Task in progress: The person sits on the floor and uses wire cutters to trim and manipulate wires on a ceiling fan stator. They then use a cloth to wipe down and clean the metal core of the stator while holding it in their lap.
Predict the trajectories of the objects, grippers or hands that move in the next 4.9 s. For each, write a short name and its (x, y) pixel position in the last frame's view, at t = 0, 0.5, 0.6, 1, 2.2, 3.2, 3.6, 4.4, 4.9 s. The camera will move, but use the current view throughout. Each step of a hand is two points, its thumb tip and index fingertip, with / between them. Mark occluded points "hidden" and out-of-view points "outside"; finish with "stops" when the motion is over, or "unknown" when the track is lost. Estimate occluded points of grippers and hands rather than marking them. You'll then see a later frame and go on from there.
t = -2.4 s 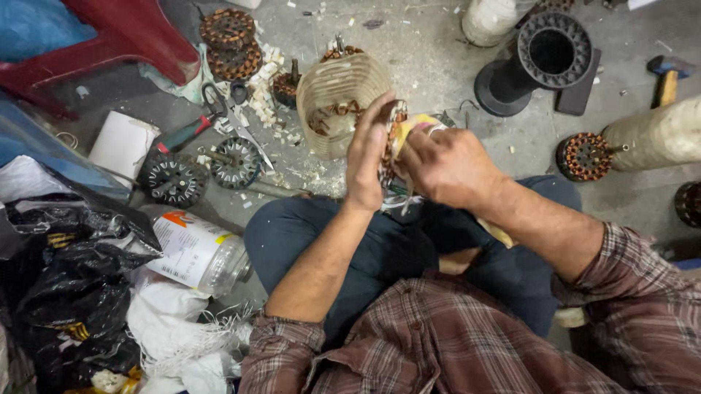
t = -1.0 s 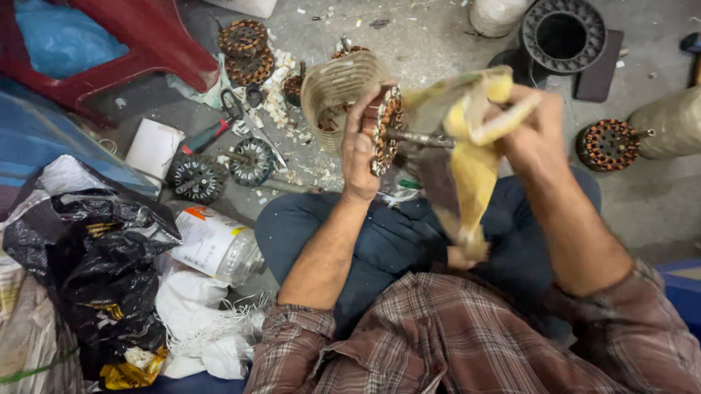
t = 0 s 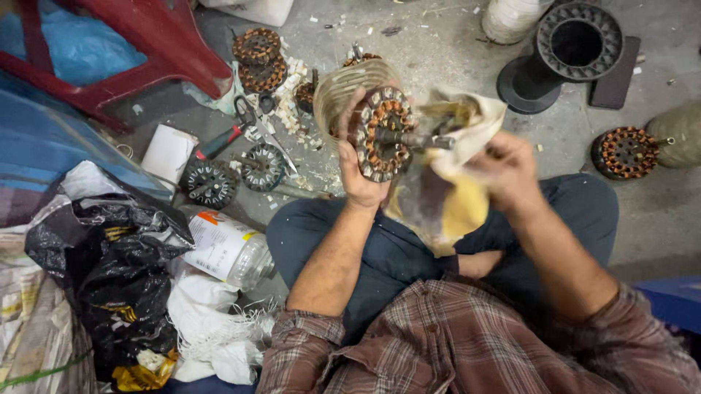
copper-wound fan stator with shaft: (384, 135) (388, 125) (385, 134) (394, 154) (469, 183) (471, 176) (468, 175) (406, 135) (389, 128)
yellow printed cloth: (451, 170) (419, 168) (450, 162) (453, 125) (494, 103) (522, 100) (489, 104) (443, 71) (423, 57)
left hand: (344, 148)/(363, 91) (353, 150)/(370, 94) (341, 137)/(368, 86) (364, 134)/(402, 96) (481, 223)/(506, 191) (485, 211)/(510, 182) (479, 210)/(497, 184) (369, 123)/(403, 92) (350, 123)/(378, 99)
right hand: (460, 155)/(455, 141) (420, 190)/(416, 186) (469, 189)/(464, 176) (456, 168)/(449, 138) (522, 143)/(511, 152) (558, 112)/(525, 106) (494, 148)/(485, 140) unknown

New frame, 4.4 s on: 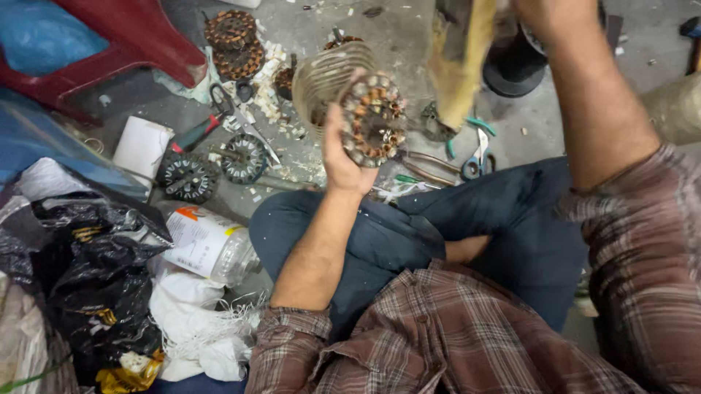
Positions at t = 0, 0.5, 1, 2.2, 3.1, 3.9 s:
copper-wound fan stator with shaft: (373, 120) (358, 114) (376, 133) (356, 136) (375, 132) (367, 125)
yellow printed cloth: (405, 46) (384, 32) stops
teal-handled wire cutters: (462, 129) (459, 130) (457, 130) (410, 125) (396, 115) (375, 134)
left hand: (334, 111)/(367, 76) (316, 112)/(344, 84) (344, 118)/(366, 107) (316, 121)/(329, 111) (344, 122)/(350, 112) (323, 119)/(367, 113)

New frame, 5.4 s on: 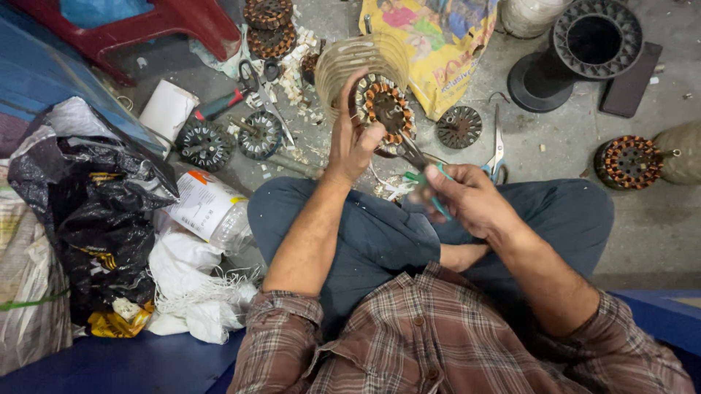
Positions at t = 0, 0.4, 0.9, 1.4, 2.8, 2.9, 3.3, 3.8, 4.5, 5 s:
copper-wound fan stator with shaft: (382, 112) (398, 93) (307, 55) (313, 68) (310, 61) (301, 50) (316, 67) (326, 71) (325, 76) (320, 86)
teal-handled wire cutters: (425, 173) (454, 137) (490, 66) (424, 87) (461, 66) (437, 60) (416, 91) (402, 101) (396, 135) (431, 74)
left hand: (379, 127)/(361, 70) (410, 122)/(396, 41) (292, 66)/(268, 5) (275, 66)/(267, 17) (254, 54)/(272, 20) (252, 52)/(262, 21) (270, 61)/(273, 19) (285, 64)/(290, 22) (347, 99)/(287, 28) (316, 97)/(273, 41)
right hand: (431, 170)/(424, 192) (454, 159)/(471, 145) (461, 86)/(471, 88) (431, 112)/(435, 91) (444, 87)/(439, 90) (442, 83)/(452, 69) (429, 116)/(427, 94) (408, 125)/(413, 100) (395, 138)/(395, 153) (438, 95)/(446, 76)

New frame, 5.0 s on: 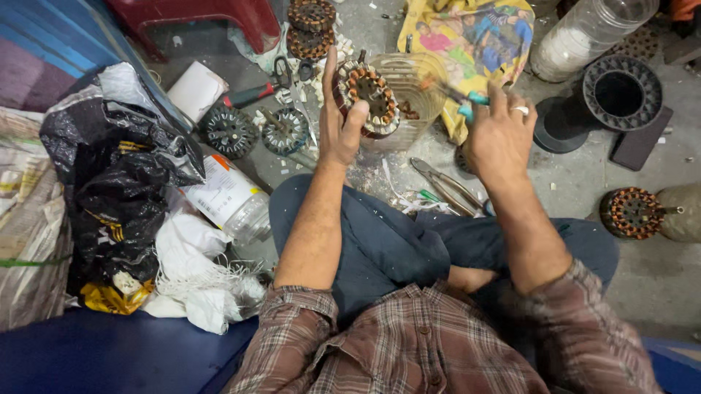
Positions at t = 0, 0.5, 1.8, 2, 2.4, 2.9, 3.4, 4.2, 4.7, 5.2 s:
copper-wound fan stator with shaft: (367, 97) (373, 105) (372, 106) (364, 110) (355, 119) (361, 118) (355, 117) (361, 117) (363, 116) (350, 108)
teal-handled wire cutters: (466, 103) (441, 138) (438, 164) (494, 128) (437, 151) (423, 158) (472, 150) (432, 155) (415, 170) (462, 119)
left hand: (364, 106)/(330, 50) (363, 110)/(337, 57) (358, 113)/(339, 57) (359, 108)/(327, 61) (333, 109)/(321, 73) (340, 110)/(334, 73) (326, 108)/(322, 67) (328, 107)/(325, 67) (351, 132)/(330, 67) (323, 104)/(304, 67)
right hand: (470, 123)/(479, 107) (451, 157)/(448, 137) (453, 167)/(436, 192) (471, 137)/(470, 140) (439, 169)/(442, 149) (417, 176)/(427, 160) (466, 160)/(451, 159) (430, 172)/(438, 153) (431, 170)/(422, 199) (462, 139)/(472, 126)

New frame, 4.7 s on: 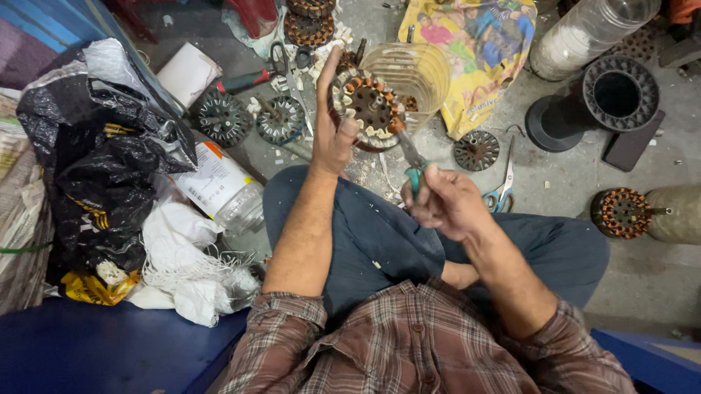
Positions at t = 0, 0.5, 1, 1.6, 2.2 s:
copper-wound fan stator with shaft: (367, 108) (352, 98) (361, 107) (367, 112) (359, 99)
teal-handled wire cutters: (416, 166) (467, 116) (429, 148) (411, 175) (458, 135)
left hand: (353, 124)/(334, 54) (325, 93)/(306, 53) (334, 97)/(328, 54) (337, 101)/(343, 55) (337, 106)/(316, 51)
right hand: (433, 168)/(422, 197) (466, 136)/(477, 124) (433, 170)/(436, 145) (429, 167)/(420, 199) (456, 157)/(461, 138)

